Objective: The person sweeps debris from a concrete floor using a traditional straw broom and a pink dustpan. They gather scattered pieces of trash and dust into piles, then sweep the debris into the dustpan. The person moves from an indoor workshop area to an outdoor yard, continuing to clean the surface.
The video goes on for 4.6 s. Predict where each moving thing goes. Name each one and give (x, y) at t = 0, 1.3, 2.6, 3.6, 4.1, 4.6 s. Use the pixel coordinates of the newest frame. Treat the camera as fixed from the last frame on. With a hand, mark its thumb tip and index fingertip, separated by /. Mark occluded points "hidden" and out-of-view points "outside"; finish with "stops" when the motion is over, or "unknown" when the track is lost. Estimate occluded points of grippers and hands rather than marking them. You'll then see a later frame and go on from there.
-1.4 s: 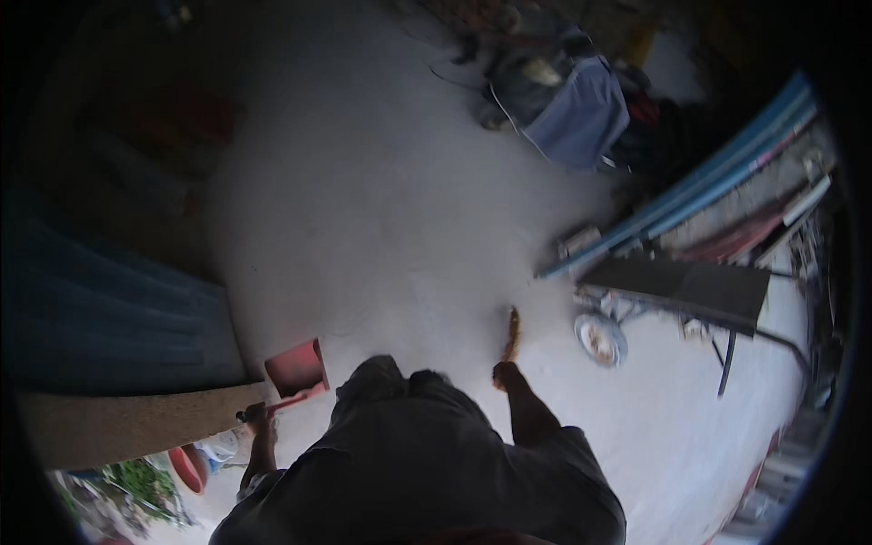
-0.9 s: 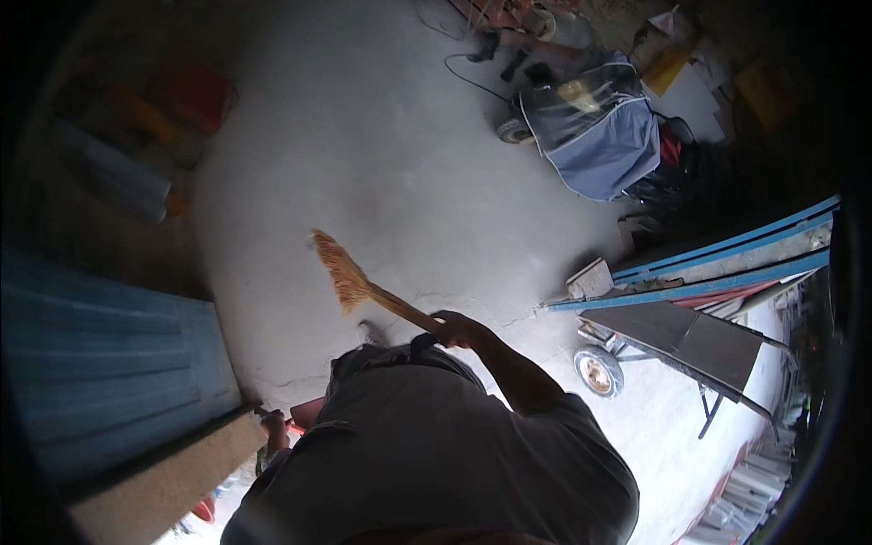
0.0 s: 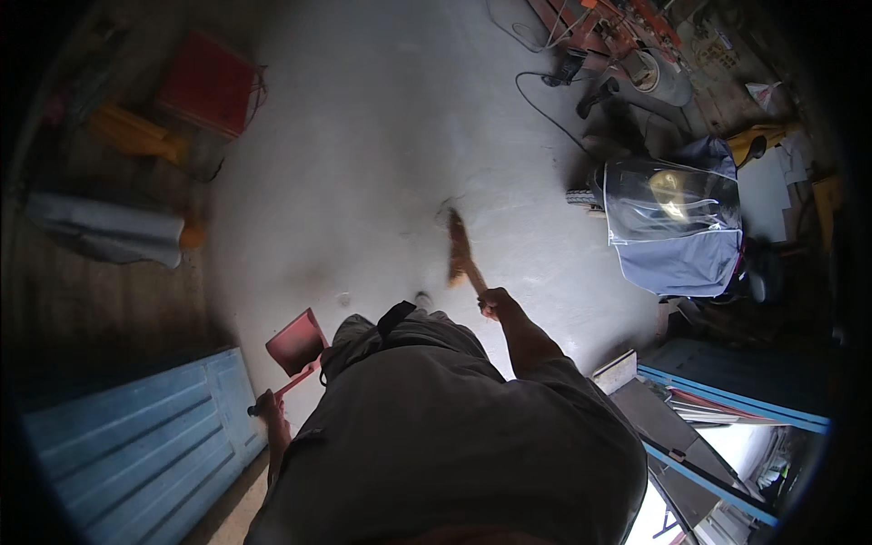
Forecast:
straw broom: (463, 259) (469, 156) (371, 71) (313, 25) outside (317, 12)
pink long-handled dustpan: (297, 343) (287, 181) (300, 98) (237, 89) (222, 59) (212, 40)
left hand: (266, 389)/(268, 392) (237, 210)/(235, 216) (288, 109)/(290, 107) (213, 97)/(211, 100) (199, 66)/(199, 68) (196, 46)/(194, 48)
right hand: (477, 296)/(479, 298) (488, 196)/(490, 200) (394, 81)/(402, 79) (308, 29)/(312, 25) (314, 6)/(313, 5) (327, 6)/(326, 4)

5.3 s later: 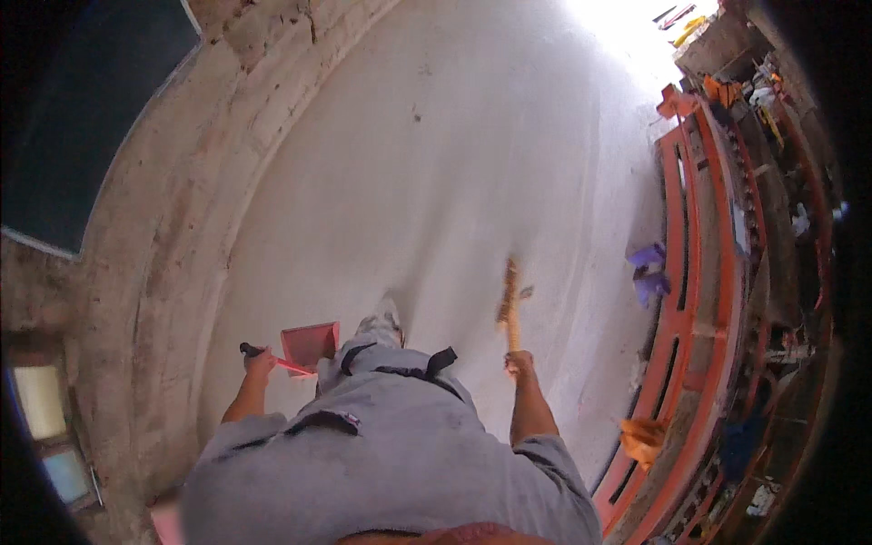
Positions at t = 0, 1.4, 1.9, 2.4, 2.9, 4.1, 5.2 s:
straw broom: (511, 307) (532, 139) (492, 144) (440, 40) (439, 46) outside outside
pink long-handled dustpan: (309, 347) (358, 161) (355, 89) (351, 92) (366, 102) (385, 16) outside
left hand: (268, 345)/(266, 348) (295, 160)/(292, 163) (308, 95)/(305, 99) (312, 105)/(309, 109) (338, 97)/(334, 103) (368, 11)/(368, 14) outside
right hand: (508, 355)/(506, 355) (541, 169)/(540, 169) (483, 154)/(485, 153) (465, 64)/(463, 63) (462, 47)/(462, 47) outside outside

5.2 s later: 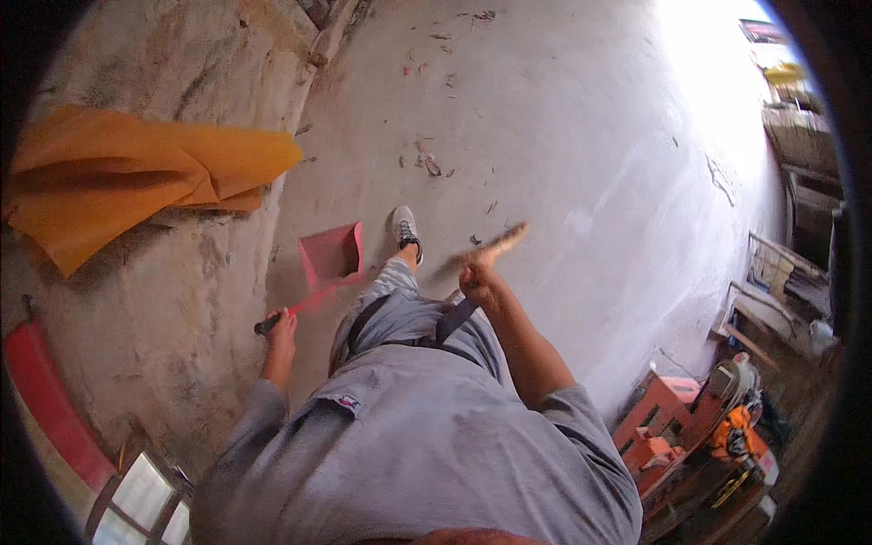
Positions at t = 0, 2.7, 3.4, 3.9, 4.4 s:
straw broom: (486, 255) outside outside outside outside
pink long-handled dustpan: (332, 258) (448, 46) (469, 63) stops
left hand: (283, 306)/(281, 308) (451, 73)/(447, 75) (490, 96)/(487, 96) stops
right hand: (470, 256)/(475, 262) (575, 3)/(575, 6) outside outside outside

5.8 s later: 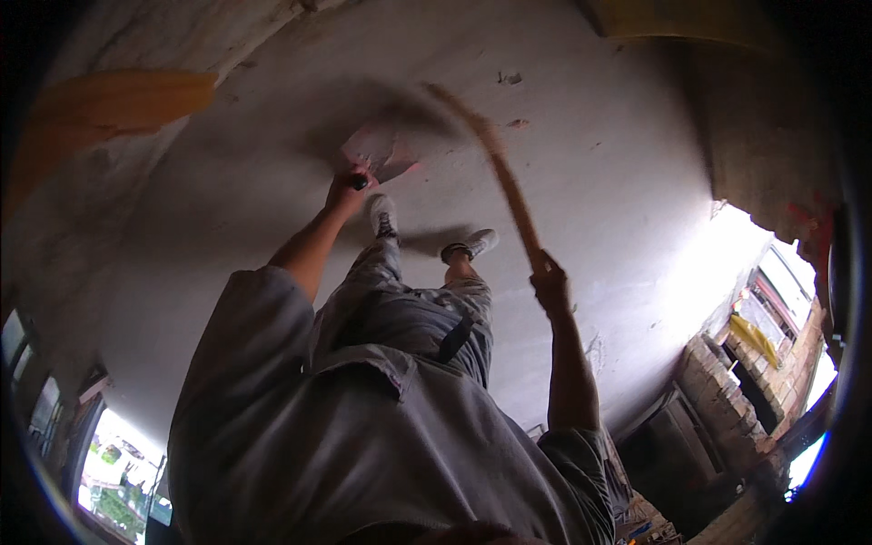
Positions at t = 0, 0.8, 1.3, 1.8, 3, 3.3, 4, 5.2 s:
straw broom: (496, 157) (552, 135) (596, 285) (563, 382) (672, 371) (664, 386) (675, 379) (642, 417)
pink long-handled dustpan: (377, 154) (445, 149) (487, 166) (617, 212) (712, 263) (714, 287) (718, 326) (699, 343)
pile of dry leaves and debris: (381, 157) (441, 166) (492, 177) (615, 224) (707, 269) (709, 292) (715, 328) (697, 345)
left hand: (368, 180)/(366, 181) (401, 145)/(397, 143) (461, 131)/(456, 127) (647, 168)/(637, 159) (731, 248)/(732, 247) (730, 274)/(731, 272) (740, 312)/(740, 311) (718, 334)/(719, 334)
right hand: (535, 273)/(540, 247) (530, 196)/(531, 188) (547, 364)/(550, 348) (554, 369)/(551, 371) (663, 364)/(661, 365) (661, 379)/(660, 380) (678, 366)/(675, 368) (643, 412)/(643, 413)

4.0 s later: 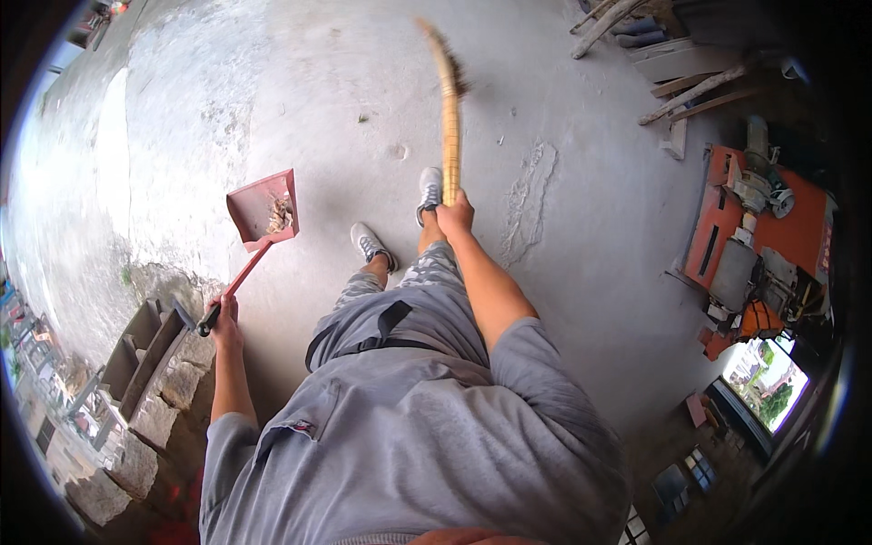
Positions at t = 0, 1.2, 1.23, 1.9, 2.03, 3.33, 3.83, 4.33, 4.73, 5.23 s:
straw broom: (451, 109) (583, 86) (595, 89) (628, 85) (635, 89) (399, 7) (352, 90) outside outside outside
pink long-handled dustpan: (264, 210) (320, 137) (324, 133) (398, 78) (405, 73) (312, 123) (319, 132) (343, 57) outside outside
pile of dry leaves and debris: (279, 214) (334, 145) (339, 142) (411, 89) (418, 83) (321, 132) (325, 141) (351, 64) outside (324, 4)
left hand: (223, 301)/(220, 302) (270, 199)/(265, 200) (272, 194)/(267, 195) (332, 120)/(327, 122) (342, 112)/(335, 114) (313, 156)/(310, 156) (325, 160)/(321, 161) (328, 96)/(325, 97) (332, 22)/(329, 23) (295, 35)/(292, 36)
right hand: (441, 205)/(450, 197) (583, 150)/(586, 149) (590, 149)/(593, 147) (657, 136)/(654, 132) (667, 144)/(662, 141) (456, 54)/(454, 39) (459, 81)/(441, 71) outside outside outside

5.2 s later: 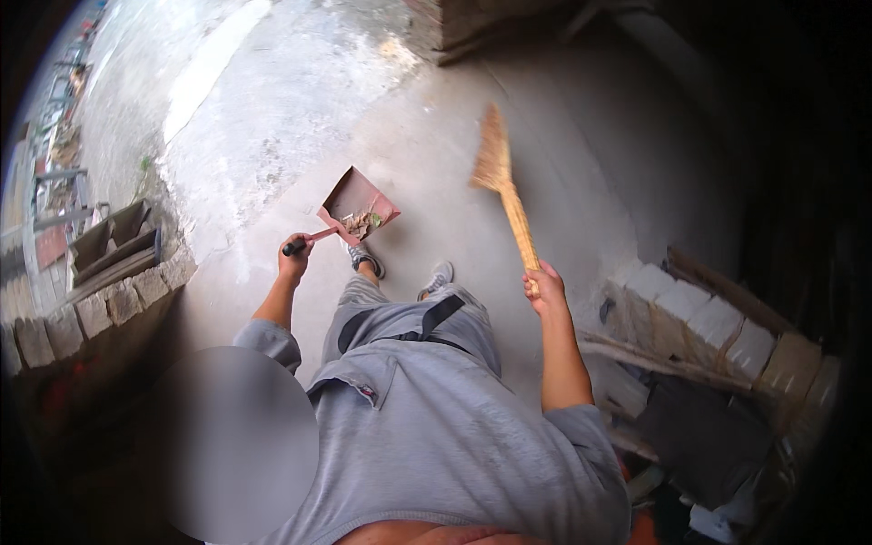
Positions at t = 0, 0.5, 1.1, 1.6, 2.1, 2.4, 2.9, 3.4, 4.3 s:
straw broom: (504, 187) (485, 225) (364, 43) outside outside outside outside outside outside
pink long-handled dustpan: (357, 206) (252, 212) (218, 182) (210, 121) (182, 69) (186, 44) (198, 14) outside outside
pile of dry leaves and debris: (360, 222) (263, 217) (230, 176) (220, 113) (191, 64) (193, 40) (206, 12) outside outside
left hand: (313, 243)/(311, 241) (240, 255)/(236, 253) (195, 230)/(189, 230) (180, 160)/(177, 163) (153, 102)/(151, 105) (155, 75)/(151, 77) (160, 36)/(158, 38) outside outside
right hand: (531, 274)/(533, 264) (499, 224)/(505, 224) (339, 46)/(342, 44) outside outside outside outside outside outside

